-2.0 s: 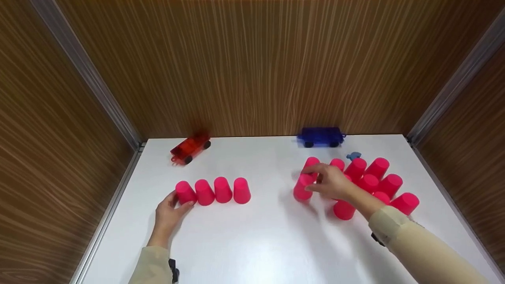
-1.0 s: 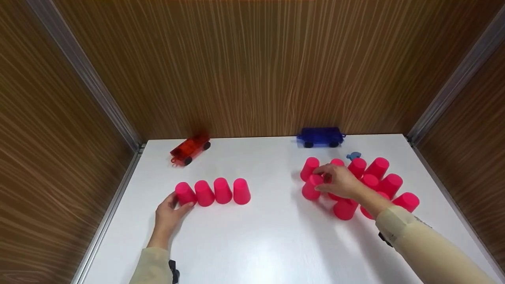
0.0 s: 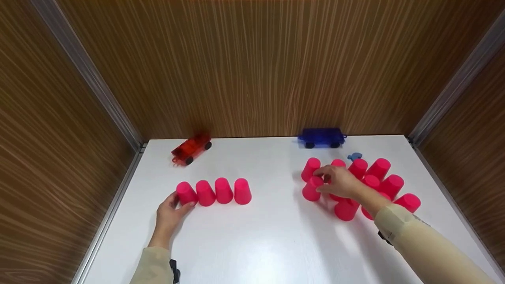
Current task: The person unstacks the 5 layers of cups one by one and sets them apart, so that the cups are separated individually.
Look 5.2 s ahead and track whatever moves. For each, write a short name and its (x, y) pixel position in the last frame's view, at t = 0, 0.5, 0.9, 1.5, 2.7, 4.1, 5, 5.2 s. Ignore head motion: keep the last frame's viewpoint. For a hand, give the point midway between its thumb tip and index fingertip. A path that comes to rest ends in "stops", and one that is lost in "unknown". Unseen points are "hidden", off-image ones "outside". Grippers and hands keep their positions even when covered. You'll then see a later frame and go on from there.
pink plastic cup: (242, 191) (242, 191) (242, 191) (242, 191) (261, 201) (316, 208) stops
right hand: (319, 181) (320, 180) (302, 172) (247, 180) (264, 192) (321, 201) stops

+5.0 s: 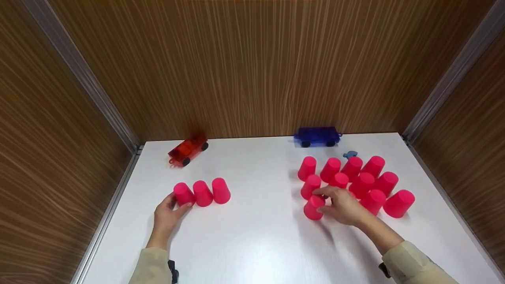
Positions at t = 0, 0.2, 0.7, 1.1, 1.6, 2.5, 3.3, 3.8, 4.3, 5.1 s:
pink plastic cup: (221, 190) (221, 190) (221, 190) (221, 190) (221, 190) (224, 189) (277, 170) (283, 170) stops
right hand: (319, 200) (320, 200) (319, 198) (308, 185) (244, 173) (224, 180) (278, 161) (285, 161) (285, 164) (286, 160)

